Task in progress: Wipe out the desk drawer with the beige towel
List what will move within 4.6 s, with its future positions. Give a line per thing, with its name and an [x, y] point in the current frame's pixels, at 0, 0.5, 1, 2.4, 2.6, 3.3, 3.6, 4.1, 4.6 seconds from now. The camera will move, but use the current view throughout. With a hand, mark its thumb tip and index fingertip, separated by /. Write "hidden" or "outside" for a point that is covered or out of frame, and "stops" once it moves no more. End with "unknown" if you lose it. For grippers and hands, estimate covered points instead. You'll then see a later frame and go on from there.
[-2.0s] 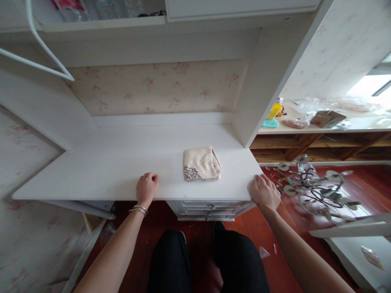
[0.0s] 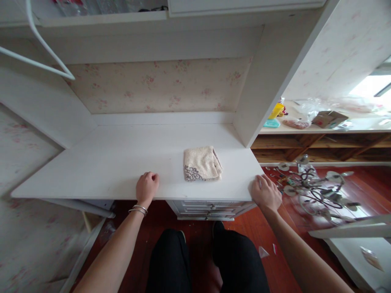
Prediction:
beige patterned towel: [202, 164] [202, 164] [202, 164] [202, 164] [202, 164] [202, 164] [202, 164] [202, 164] [214, 174]
left hand: [155, 175]/[156, 178] [155, 175]/[156, 178] [155, 175]/[156, 178] [156, 178]/[156, 179] [156, 180]/[156, 182] [156, 182]/[157, 184] [168, 198]/[168, 201] [216, 225]/[216, 209] [216, 224]/[216, 208]
right hand: [257, 180]/[257, 175] [257, 179]/[257, 175] [257, 179]/[257, 175] [258, 193]/[257, 184] [257, 193]/[257, 185] [257, 193]/[258, 185] [253, 187]/[250, 184] [192, 180]/[198, 168] [223, 190]/[220, 180]

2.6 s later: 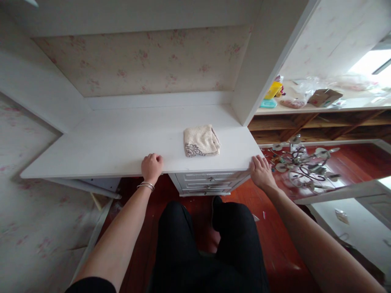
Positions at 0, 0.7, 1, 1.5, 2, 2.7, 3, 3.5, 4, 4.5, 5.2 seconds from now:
beige patterned towel: [201, 141] [201, 141] [201, 141] [201, 141] [213, 149] [218, 154] [218, 154] [218, 154] [218, 152] [218, 152] [231, 160]
white-fronted wooden desk drawer: [208, 177] [208, 177] [208, 177] [208, 177] [208, 177] [208, 177] [210, 184] [218, 199] [220, 206] [223, 216] [221, 219]
left hand: [159, 157]/[159, 159] [159, 158]/[160, 161] [172, 170]/[172, 173] [216, 192]/[215, 180] [215, 191]/[215, 179] [212, 188]/[215, 178] [213, 200]/[219, 193] [219, 242]/[226, 226] [224, 257]/[229, 239] [228, 279]/[232, 257] [202, 249]/[208, 250]
right hand: [252, 163]/[252, 157] [252, 163]/[253, 157] [249, 158]/[246, 156] [193, 155]/[198, 144] [221, 161]/[219, 153] [228, 169]/[220, 156] [227, 169]/[220, 156] [226, 169]/[220, 156] [225, 168]/[220, 156] [224, 167]/[219, 156] [236, 164]/[235, 161]

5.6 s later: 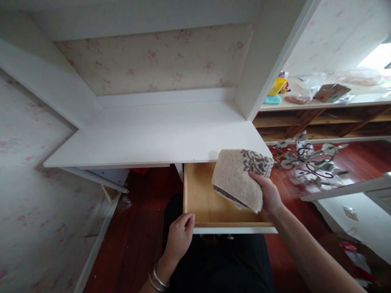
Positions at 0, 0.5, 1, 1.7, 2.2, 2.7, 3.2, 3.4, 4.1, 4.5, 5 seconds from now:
beige patterned towel: [241, 179] [200, 176] [186, 185] [202, 195] [202, 179] [223, 173] [235, 181] [238, 192] [216, 198] [202, 202] [202, 201]
left hand: [193, 216]/[196, 217] [183, 218]/[178, 214] [181, 222]/[178, 215] [181, 222]/[181, 216] [181, 222]/[181, 214] [180, 221]/[180, 214] [180, 222]/[181, 213] [180, 222]/[180, 212] [180, 220]/[182, 212] stops
right hand: [249, 171]/[238, 172] [206, 187]/[202, 172] [197, 200]/[184, 189] [201, 214]/[190, 197] [199, 189]/[189, 178] [222, 179]/[213, 168] [236, 190]/[225, 176] [244, 208]/[228, 191] unknown

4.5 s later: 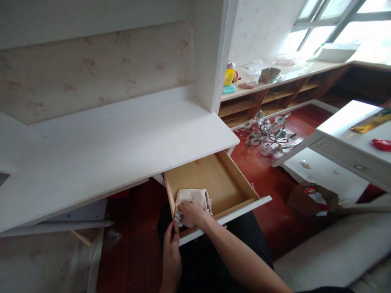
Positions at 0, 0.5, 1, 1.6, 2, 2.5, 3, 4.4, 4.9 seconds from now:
beige patterned towel: [192, 205] [192, 205] [186, 201] [184, 176] [210, 165] [219, 178] hidden hidden [209, 192]
right hand: [187, 220]/[181, 211] [189, 222]/[181, 211] [182, 199]/[175, 193] [184, 183]/[173, 176] [212, 169]/[200, 165] [230, 189]/[216, 184] unknown

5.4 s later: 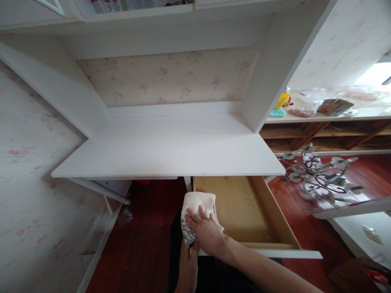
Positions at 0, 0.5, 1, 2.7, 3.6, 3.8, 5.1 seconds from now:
beige patterned towel: [199, 214] [196, 189] [204, 187] [269, 231] [259, 190] [257, 186] [274, 220]
right hand: [200, 240]/[184, 217] [204, 196]/[190, 185] [208, 199]/[200, 180] [294, 238]/[268, 228] [261, 198]/[249, 192] [255, 189]/[247, 185] [279, 232]/[269, 234]

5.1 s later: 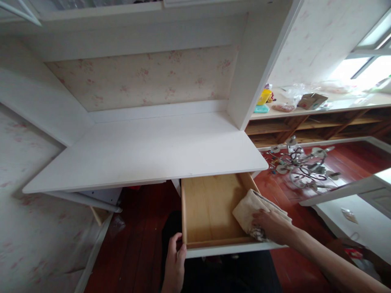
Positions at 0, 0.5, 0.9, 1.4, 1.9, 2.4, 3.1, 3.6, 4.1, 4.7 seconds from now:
beige patterned towel: [259, 214] [245, 221] [202, 222] [215, 214] [286, 217] [282, 218] [247, 181] [204, 186] [187, 189] [233, 188]
white-fronted wooden desk drawer: [226, 216] [226, 216] [226, 216] [229, 216] [222, 210] [223, 188] [213, 175] stops
left hand: [182, 243]/[182, 235] [183, 245]/[183, 236] [183, 245]/[182, 236] [193, 258]/[186, 238] [194, 237]/[197, 226] [190, 194]/[187, 176] [184, 182]/[185, 169] [180, 175]/[183, 168] stops
right hand: [264, 226]/[255, 229] [263, 233]/[242, 230] [210, 240]/[196, 233] [220, 220]/[210, 212] [301, 219]/[289, 208] [283, 221]/[284, 211] [243, 180]/[250, 177] [195, 191]/[199, 184] [188, 185]/[192, 179] [237, 184]/[235, 179]

